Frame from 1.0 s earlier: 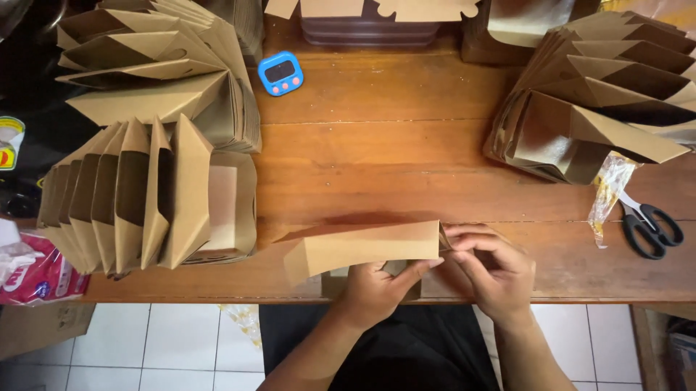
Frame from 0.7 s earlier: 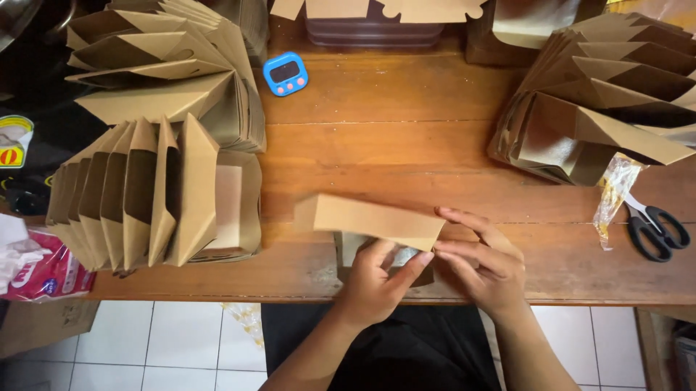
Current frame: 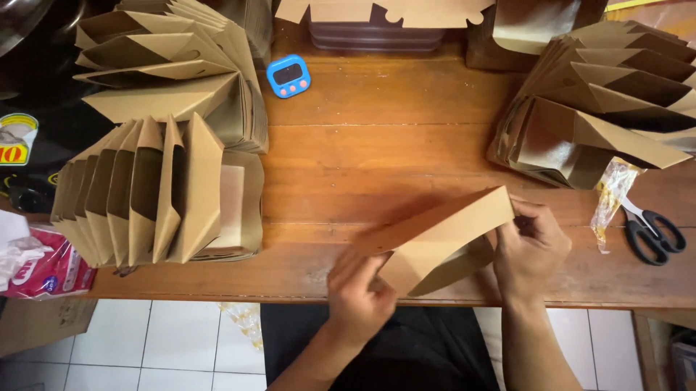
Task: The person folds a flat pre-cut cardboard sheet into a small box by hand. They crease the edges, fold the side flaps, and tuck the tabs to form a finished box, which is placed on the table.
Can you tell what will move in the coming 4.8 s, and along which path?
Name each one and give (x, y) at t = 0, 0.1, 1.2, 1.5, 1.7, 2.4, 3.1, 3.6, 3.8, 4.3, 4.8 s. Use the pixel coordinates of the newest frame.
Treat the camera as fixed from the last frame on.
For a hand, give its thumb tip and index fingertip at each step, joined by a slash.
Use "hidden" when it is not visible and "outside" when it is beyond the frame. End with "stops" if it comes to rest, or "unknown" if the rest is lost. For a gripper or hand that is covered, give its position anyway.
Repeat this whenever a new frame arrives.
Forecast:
brown cardboard box: (440, 242) (422, 240) (435, 226) (442, 220) (442, 219) (441, 209) (447, 227) (430, 226) (401, 249) (414, 237) (416, 234)
left hand: (376, 272)/(395, 253) (384, 258)/(365, 261) (386, 252)/(386, 244) (395, 254)/(396, 245) (403, 254)/(400, 247) (401, 247)/(398, 244) (400, 250)/(396, 223) (374, 242)/(370, 203) (332, 228)/(320, 192) (355, 204)/(355, 180) (364, 211)/(364, 177)
right hand: (501, 206)/(506, 200) (488, 214)/(491, 207) (428, 247)/(432, 249) (421, 251)/(428, 249) (422, 251)/(429, 245) (421, 241)/(426, 240) (407, 248)/(414, 257) (410, 241)/(404, 234) (469, 241)/(471, 243) (454, 187)/(448, 173) (444, 197)/(436, 176)

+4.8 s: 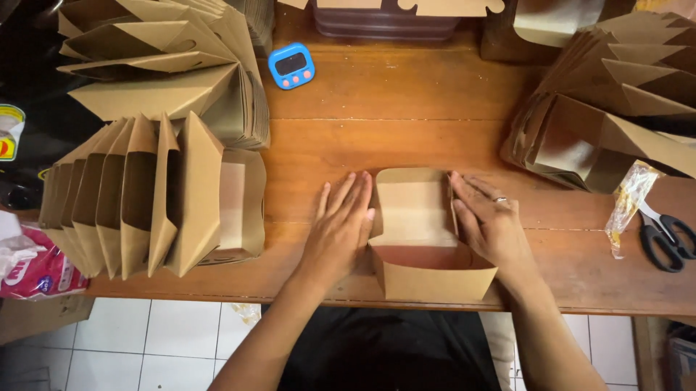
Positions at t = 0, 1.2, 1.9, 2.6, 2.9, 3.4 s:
brown cardboard box: (424, 238) (422, 232) (418, 225) (421, 237) (423, 244) (413, 210)
left hand: (370, 214)/(371, 178) (374, 217)/(378, 177) (386, 203)/(389, 156) (381, 239)/(381, 212) (357, 228)/(373, 218) (370, 228)/(347, 232)
right hand: (454, 199)/(447, 177) (444, 203)/(441, 177) (433, 195)/(427, 161) (460, 223)/(450, 209) (460, 229)/(455, 210) (445, 235)/(460, 231)

